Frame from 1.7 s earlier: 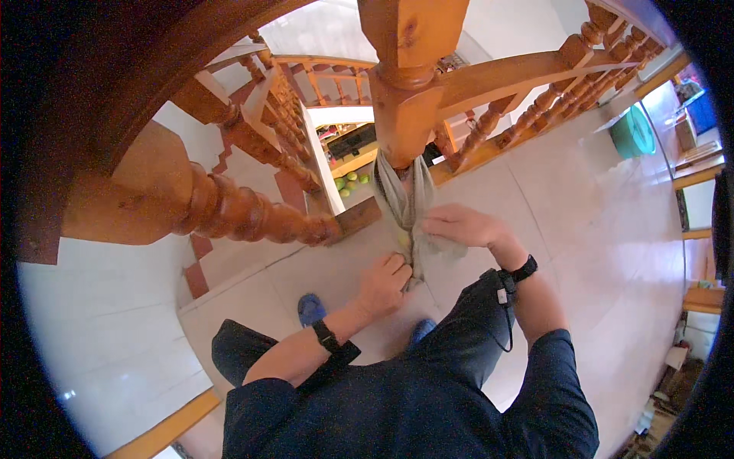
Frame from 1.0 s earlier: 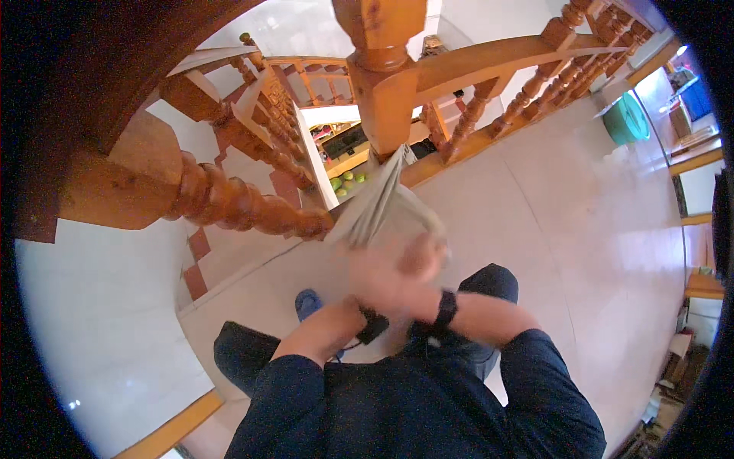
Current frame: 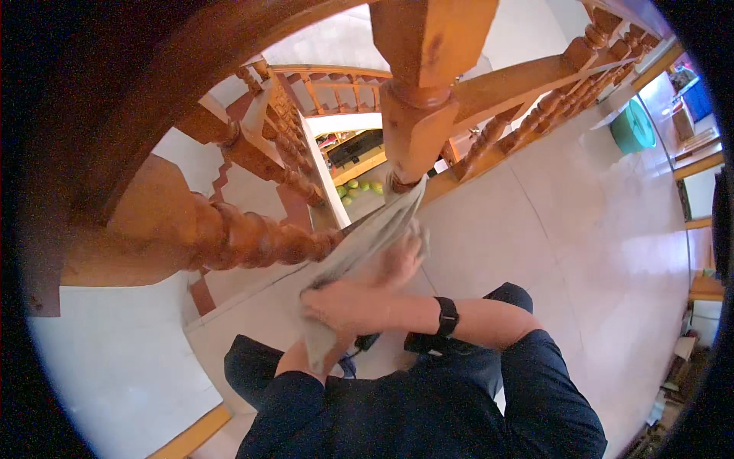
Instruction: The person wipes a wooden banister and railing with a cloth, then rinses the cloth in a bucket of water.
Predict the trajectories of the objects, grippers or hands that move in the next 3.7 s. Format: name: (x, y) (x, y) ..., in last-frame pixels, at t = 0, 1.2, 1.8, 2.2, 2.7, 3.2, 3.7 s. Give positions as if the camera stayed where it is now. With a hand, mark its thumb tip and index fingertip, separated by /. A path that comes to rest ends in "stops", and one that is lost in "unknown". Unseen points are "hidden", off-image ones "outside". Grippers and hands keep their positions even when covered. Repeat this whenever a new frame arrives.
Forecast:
grey cleaning cloth: (373, 235) (477, 208) (455, 182) (439, 201) (446, 232) (471, 223) (399, 243)
left hand: (422, 256)/(420, 247) (458, 248)/(455, 237) (447, 303)/(443, 294) (457, 355)/(454, 348) (440, 283)/(431, 277) (471, 286)/(460, 274) (419, 349)/(422, 345)
right hand: (322, 299)/(326, 293) (556, 261)/(546, 253) (548, 183)/(534, 176) (503, 202)/(495, 189) (486, 261)/(489, 265) (561, 269)/(562, 267) (409, 205)/(410, 202)

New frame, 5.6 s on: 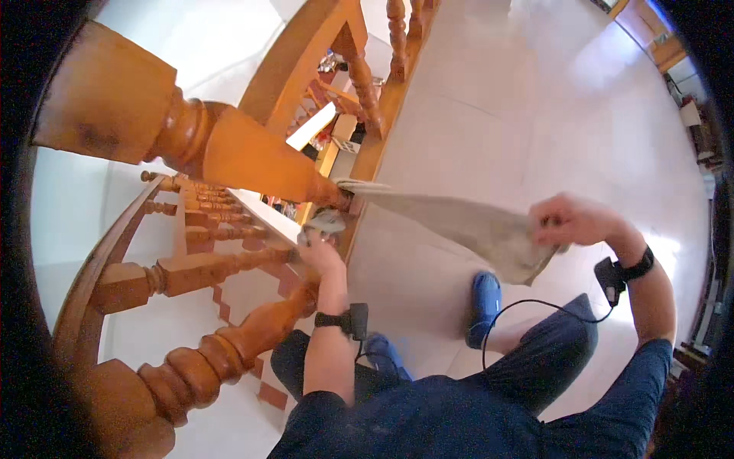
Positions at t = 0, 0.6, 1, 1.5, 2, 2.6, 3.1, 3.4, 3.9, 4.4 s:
grey cleaning cloth: (447, 218) (355, 177) (389, 143) (344, 117) (353, 98) (385, 76) (389, 43) (376, 105) (382, 94) (412, 90)
left hand: (323, 223)/(322, 218) (334, 226)/(354, 214) (346, 143)/(343, 134) (316, 95)/(296, 97) (314, 70)/(318, 69) (328, 63)/(324, 64) (328, 88)/(324, 91) (392, 159)/(373, 154) (439, 213)/(431, 221) (406, 143)/(414, 156)
right hand: (530, 253)/(534, 251) (433, 233)/(410, 221) (461, 112)/(447, 110) (454, 65)/(449, 73) (395, 41)/(382, 49) (418, 99)/(409, 94) (439, 56)/(419, 60) (429, 132)/(423, 128) (442, 78)/(428, 77) (499, 141)/(500, 141)

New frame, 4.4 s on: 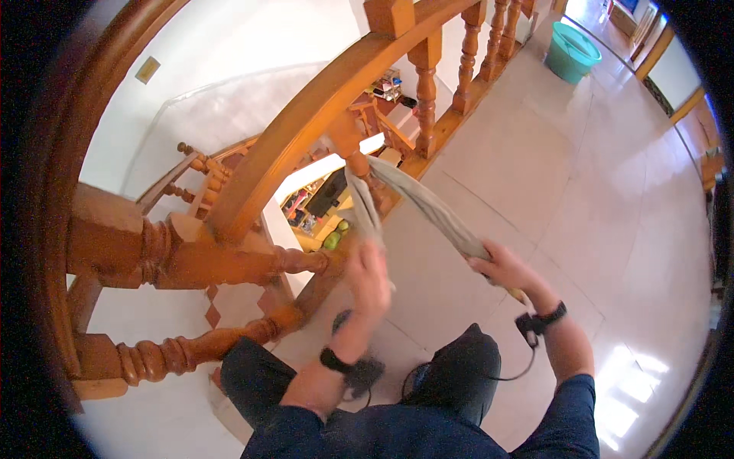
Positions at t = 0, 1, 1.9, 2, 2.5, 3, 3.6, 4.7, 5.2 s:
grey cleaning cloth: (401, 189) (377, 211) (413, 207) (400, 197) (404, 222) (385, 213) (397, 238) (423, 241) (381, 212)
left hand: (373, 244)/(379, 256) (370, 276)/(368, 281) (381, 235)/(380, 241) (418, 266)/(412, 266) (389, 200)/(393, 197) (409, 287)/(405, 289) (424, 322)/(419, 321) (367, 218)/(367, 221) (390, 293)/(386, 293)
right hand: (471, 263)/(476, 260) (429, 255)/(434, 250) (500, 318)/(492, 306) (468, 278)/(462, 272) (462, 349)/(469, 348) (426, 229)/(428, 237) (403, 182)/(400, 185) (494, 299)/(489, 309) (436, 230)/(437, 246)

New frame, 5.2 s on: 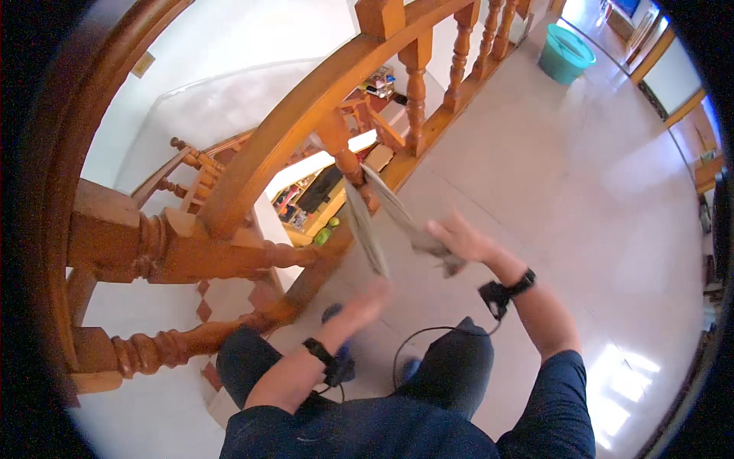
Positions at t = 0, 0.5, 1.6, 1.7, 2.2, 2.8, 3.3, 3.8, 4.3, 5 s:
grey cleaning cloth: (384, 207) (435, 228) (354, 287) (190, 364) hidden hidden hidden hidden (71, 272) (51, 232)
left hand: (389, 286)/(385, 286) (358, 204)/(351, 205) (358, 258)/(367, 255) (376, 276)/(402, 282) outside/(486, 448) unknown
right hand: (437, 226)/(437, 243) (532, 339)/(519, 328) outside/(251, 361) unknown

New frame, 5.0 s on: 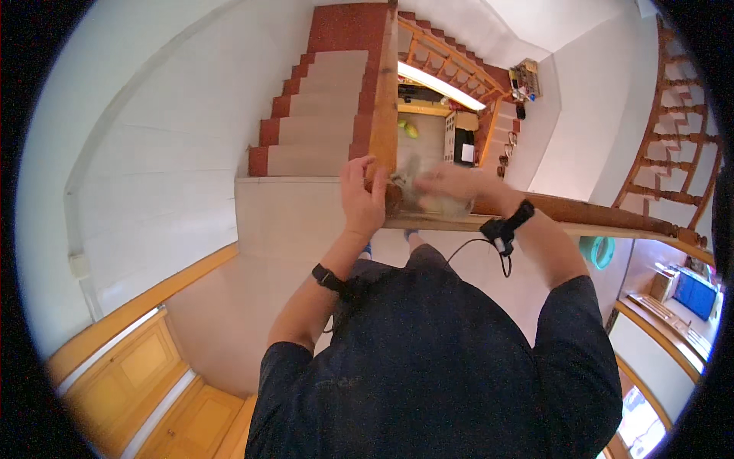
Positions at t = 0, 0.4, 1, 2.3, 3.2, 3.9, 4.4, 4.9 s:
grey cleaning cloth: (424, 189) (553, 220) (366, 165) (376, 207) (417, 190) (398, 364) (391, 407) (438, 390)
left hand: (375, 169)/(366, 160) (362, 178)/(361, 166) (350, 188)/(347, 172) (307, 271)/(301, 269) (319, 318)/(319, 317) (288, 321)/(288, 322) (305, 240)/(302, 238) (375, 279)/(371, 274)
right hand: (424, 170)/(423, 186) (534, 210)/(541, 210) (369, 167)/(371, 162) (354, 202)/(363, 186) (431, 228)/(431, 224) (481, 377)/(482, 377) (399, 406)/(393, 405) (444, 389)/(438, 389)

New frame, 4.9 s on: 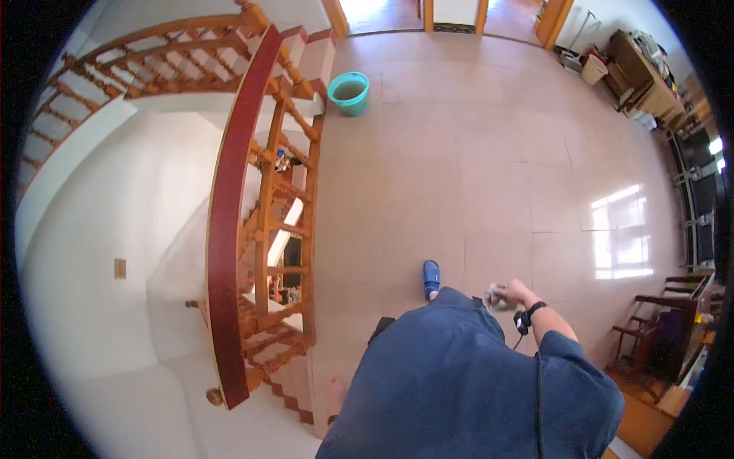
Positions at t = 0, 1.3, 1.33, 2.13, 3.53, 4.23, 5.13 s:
grey cleaning cloth: (497, 298) (512, 223) (512, 220) (497, 88) (357, 69) (332, 73) (325, 65)
left hand: (336, 376)/(334, 377) (357, 139)/(353, 140) (360, 134)/(356, 134) (382, 157)/(375, 161) (261, 60)/(245, 62) (265, 57)/(249, 59) (266, 51)/(249, 53)
right hand: (493, 292)/(499, 297) (515, 223)/(512, 225) (514, 220)/(511, 222) (495, 92)/(496, 91) (362, 70)/(358, 72) (341, 71)/(340, 74) (333, 55)/(334, 57)

